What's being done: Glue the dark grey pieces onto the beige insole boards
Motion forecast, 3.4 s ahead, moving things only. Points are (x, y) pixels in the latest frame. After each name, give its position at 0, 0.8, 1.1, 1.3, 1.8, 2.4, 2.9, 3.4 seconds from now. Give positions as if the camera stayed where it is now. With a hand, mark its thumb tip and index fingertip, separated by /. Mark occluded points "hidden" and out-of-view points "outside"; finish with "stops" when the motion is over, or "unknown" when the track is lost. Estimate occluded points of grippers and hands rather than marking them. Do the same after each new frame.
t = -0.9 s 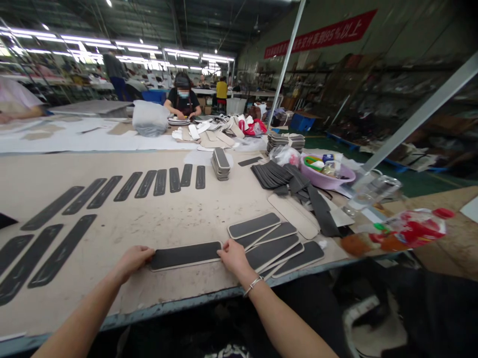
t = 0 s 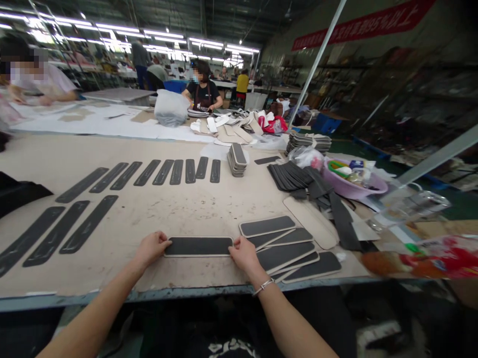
left hand: (171, 242)/(166, 244) (166, 243)/(167, 241) (198, 270)/(201, 247) (199, 269)/(199, 245) (199, 268)/(196, 245) (199, 265)/(196, 243) (197, 264)/(195, 243) (213, 263)/(212, 243)
right hand: (232, 249)/(234, 246) (232, 250)/(233, 248) (231, 250)/(231, 248) (231, 250)/(231, 248) (231, 249)/(232, 246) (228, 248)/(231, 234) (206, 266)/(218, 241) (213, 266)/(224, 243)

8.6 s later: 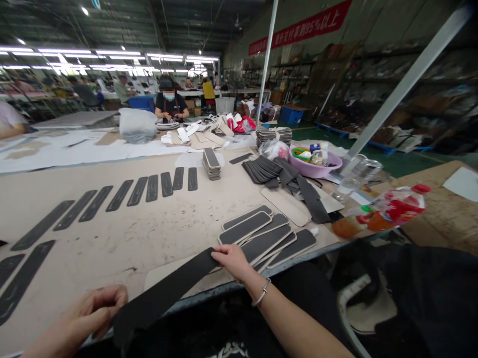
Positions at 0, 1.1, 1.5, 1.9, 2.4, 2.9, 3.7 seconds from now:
dark grey strip: (166, 292) (186, 272) (185, 272) (185, 272) (184, 270) (184, 270) (189, 272)
left hand: (117, 311)/(109, 321) (152, 277)/(146, 285) (150, 272)/(150, 279) (152, 270)/(150, 279) (152, 268)/(149, 278) (152, 269)/(148, 278) (198, 288)/(194, 261)
right hand: (212, 254)/(208, 254) (219, 257)/(222, 257) (219, 258)/(222, 258) stops

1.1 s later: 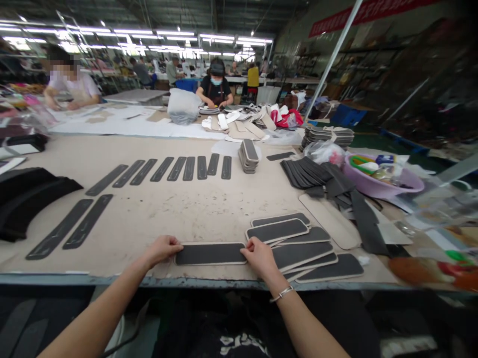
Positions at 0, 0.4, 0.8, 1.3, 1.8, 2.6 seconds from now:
left hand: (182, 248)/(176, 253) (180, 243)/(179, 249) (181, 241)/(178, 248) (182, 240)/(178, 248) (182, 240)/(178, 248) (221, 272)/(220, 245)

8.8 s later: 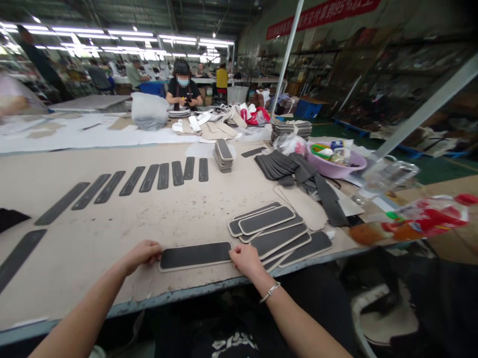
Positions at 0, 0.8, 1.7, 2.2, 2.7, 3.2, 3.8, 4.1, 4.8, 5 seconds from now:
beige insole board: (196, 259) (196, 259) (196, 259) (196, 259) (196, 259) (196, 259) (196, 259) (196, 259) (188, 266) (191, 266)
left hand: (167, 251)/(159, 258) (167, 257)/(162, 259) (184, 286)/(190, 264) (210, 283)/(206, 253) (182, 283)/(178, 255) (183, 280)/(177, 254) (205, 276)/(200, 250) (210, 276)/(205, 250) (162, 267)/(156, 251) (165, 266)/(165, 262)
right hand: (233, 253)/(232, 260) (233, 255)/(234, 261) (233, 256)/(234, 263) (232, 256)/(234, 263) (232, 254)/(233, 261) (188, 282)/(194, 249) (212, 272)/(220, 244) (217, 270)/(220, 245) (220, 258)/(224, 235) (223, 258)/(225, 242)

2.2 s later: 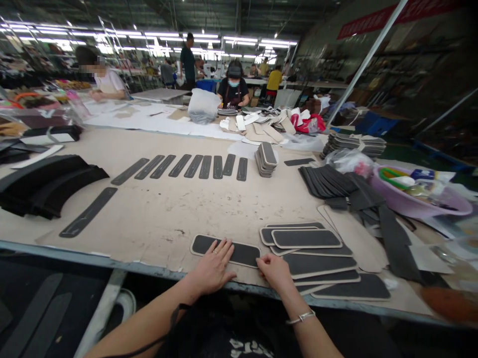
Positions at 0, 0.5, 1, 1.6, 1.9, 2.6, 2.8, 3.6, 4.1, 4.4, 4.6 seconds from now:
dark grey strip: (226, 251) (224, 248) (224, 246) (224, 249) (223, 249) (219, 248) (220, 248) (265, 229) (282, 224) stops
beige insole board: (226, 253) (226, 253) (226, 253) (226, 253) (226, 253) (221, 254) (223, 255) (272, 232) (281, 225) stops
beige insole board: (356, 238) (356, 238) (356, 238) (356, 238) (356, 238) (356, 238) (356, 238) (356, 238) (350, 218) (343, 219) (359, 232)
left hand: (234, 277)/(234, 247) (208, 266)/(208, 240) (208, 263)/(207, 238) (231, 269)/(230, 242) (235, 270)/(234, 244) (194, 245)/(190, 230) (198, 246)/(197, 241) (240, 225)/(238, 226) (251, 225)/(246, 222) unknown
right hand: (259, 260)/(260, 267) (259, 257)/(259, 265) (217, 268)/(226, 240) (238, 267)/(248, 243) (242, 267)/(248, 245) (247, 257)/(253, 236) (249, 258)/(253, 243) (312, 227)/(316, 240) (351, 235)/(359, 231) (363, 236)/(357, 232) (360, 225)/(349, 228)

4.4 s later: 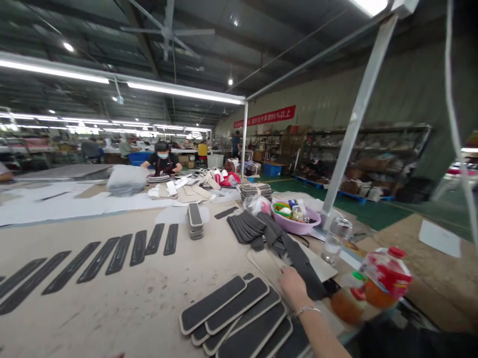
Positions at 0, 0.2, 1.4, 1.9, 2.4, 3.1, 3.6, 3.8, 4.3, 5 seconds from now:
dark grey strip: (171, 239) (171, 239) (172, 237) (154, 287) outside outside outside outside outside outside
beige insole board: (269, 266) (276, 279) hidden outside stops
right hand: (286, 279)/(282, 276) (274, 271)/(271, 277) unknown

